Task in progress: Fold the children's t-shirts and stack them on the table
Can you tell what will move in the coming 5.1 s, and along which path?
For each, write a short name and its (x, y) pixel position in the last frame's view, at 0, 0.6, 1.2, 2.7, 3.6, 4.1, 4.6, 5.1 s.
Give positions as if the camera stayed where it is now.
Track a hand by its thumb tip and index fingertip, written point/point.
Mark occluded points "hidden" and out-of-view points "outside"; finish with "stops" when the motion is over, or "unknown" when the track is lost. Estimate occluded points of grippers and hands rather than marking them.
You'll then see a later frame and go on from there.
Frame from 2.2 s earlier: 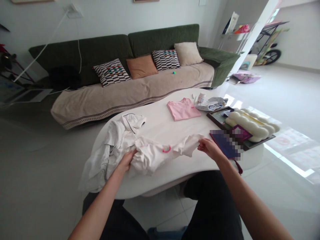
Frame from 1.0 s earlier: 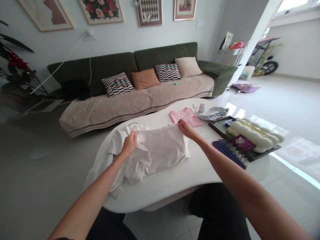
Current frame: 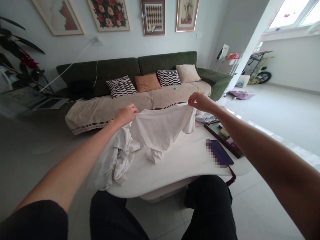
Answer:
white t-shirt with rainbow and pink print: (161, 128) (161, 110) (177, 110) (174, 110) (170, 145) (169, 145) (169, 144) (170, 148)
left hand: (136, 112)/(136, 114) (121, 68)/(122, 70) (137, 102)/(139, 103) (119, 92)/(114, 92) (153, 142)/(153, 138) (154, 167)/(156, 167) (151, 164)/(153, 164) (147, 174)/(151, 172)
right hand: (191, 103)/(189, 104) (201, 69)/(200, 70) (214, 51)/(210, 52) (246, 67)/(245, 73) (185, 128)/(183, 126) (195, 160)/(194, 160) (196, 157)/(193, 158) (208, 159)/(204, 159)

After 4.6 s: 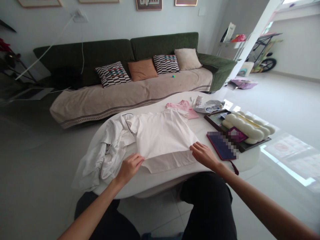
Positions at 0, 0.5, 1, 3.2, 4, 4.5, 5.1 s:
white t-shirt with rainbow and pink print: (164, 139) (166, 142) (167, 147) (173, 146) (174, 143) (173, 143) (176, 149)
left hand: (142, 162)/(145, 162) (139, 172)/(143, 170) (141, 174)/(145, 172) (146, 118)/(147, 117) (154, 124)/(158, 123) (156, 124)/(156, 120) (173, 114)/(174, 113)
right hand: (194, 152)/(192, 154) (208, 155)/(204, 154) (214, 154)/(210, 157) (169, 171)/(170, 173) (171, 164)/(169, 161) (167, 174)/(164, 163) (207, 149)/(206, 144)

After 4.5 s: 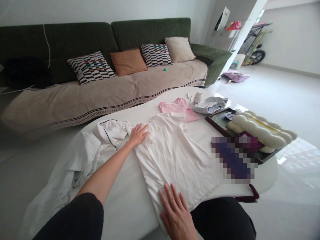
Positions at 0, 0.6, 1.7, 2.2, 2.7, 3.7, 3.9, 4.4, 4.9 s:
white t-shirt with rainbow and pink print: (171, 159) (176, 165) (175, 160) (169, 169) (168, 169) (169, 173) (165, 167) (166, 177) (163, 213)
left hand: (148, 131)/(148, 125) (169, 117)/(170, 115) (171, 107)/(173, 107) (146, 126)/(148, 126) (144, 131)/(145, 127) (175, 162)/(169, 142) (172, 232)/(177, 195) outside/(175, 226) outside
right hand: (166, 212)/(161, 194) (218, 166)/(215, 157) (221, 170)/(220, 170) (202, 196)/(191, 183) (193, 210)/(184, 197) (211, 200)/(194, 187) (210, 199)/(193, 188) (212, 225)/(204, 220) (210, 229)/(197, 222)

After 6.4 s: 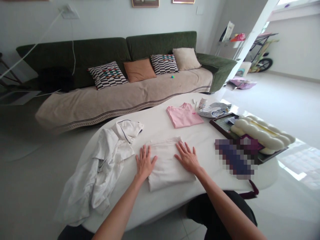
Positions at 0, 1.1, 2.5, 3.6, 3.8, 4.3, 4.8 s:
white t-shirt with rainbow and pink print: (167, 163) (180, 171) (182, 167) (181, 171) stops
left hand: (156, 157)/(150, 147) (143, 152)/(144, 151) (159, 145)/(159, 145) (160, 146)/(159, 147) (159, 146)/(159, 146) (160, 153)/(157, 153) (171, 173)/(168, 162)
right hand: (176, 154)/(177, 144) (193, 165)/(186, 162) (162, 185)/(163, 178) (193, 141)/(193, 141) (191, 142)/(189, 142) (193, 150)/(195, 149) (200, 171)/(195, 160)

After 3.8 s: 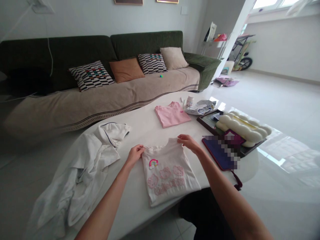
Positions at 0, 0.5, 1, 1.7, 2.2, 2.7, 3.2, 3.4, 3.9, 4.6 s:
white t-shirt with rainbow and pink print: (169, 171) (168, 172) (169, 170) (174, 104) (172, 113) stops
white t-shirt with pale blue print: (75, 180) (75, 180) (75, 180) (75, 180) (75, 180) (75, 180) (75, 180) (75, 180) (80, 185) (121, 188)
left hand: (146, 148)/(146, 148) (147, 155)/(144, 155) (156, 176)/(154, 165) (165, 106)/(163, 100) (165, 115)/(162, 109) (168, 114)/(162, 107) (163, 121)/(157, 112) (148, 151)/(143, 138) (86, 169)/(78, 163) (132, 206)/(135, 187)
right hand: (178, 141)/(177, 141) (180, 149)/(183, 148) (186, 171)/(181, 160) (186, 104)/(184, 96) (184, 111)/(179, 108) (177, 110)/(176, 105) (166, 123)/(165, 115) (164, 126)/(162, 121) (161, 194)/(158, 184) (156, 189)/(157, 182)

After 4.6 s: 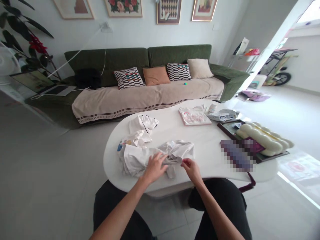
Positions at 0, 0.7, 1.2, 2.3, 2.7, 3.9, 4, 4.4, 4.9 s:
white t-shirt with pale blue print: (155, 159) (157, 143) (150, 149) (152, 154) (152, 153) (138, 118) (131, 109) (169, 141) (179, 154)
left hand: (166, 167)/(168, 157) (133, 131)/(133, 132) (133, 154)/(123, 148) (121, 176)/(121, 176) (129, 189)/(124, 187) (99, 81)/(97, 80) (104, 68)/(100, 59) (220, 144)/(221, 141) (162, 149)/(158, 146)
right hand: (182, 163)/(182, 160) (203, 113)/(198, 114) (178, 158)/(182, 162) (198, 180)/(194, 171) (196, 178)/(194, 169) (175, 81)/(174, 78) (179, 68)/(177, 63) (198, 98)/(198, 96) (186, 153)/(185, 144)

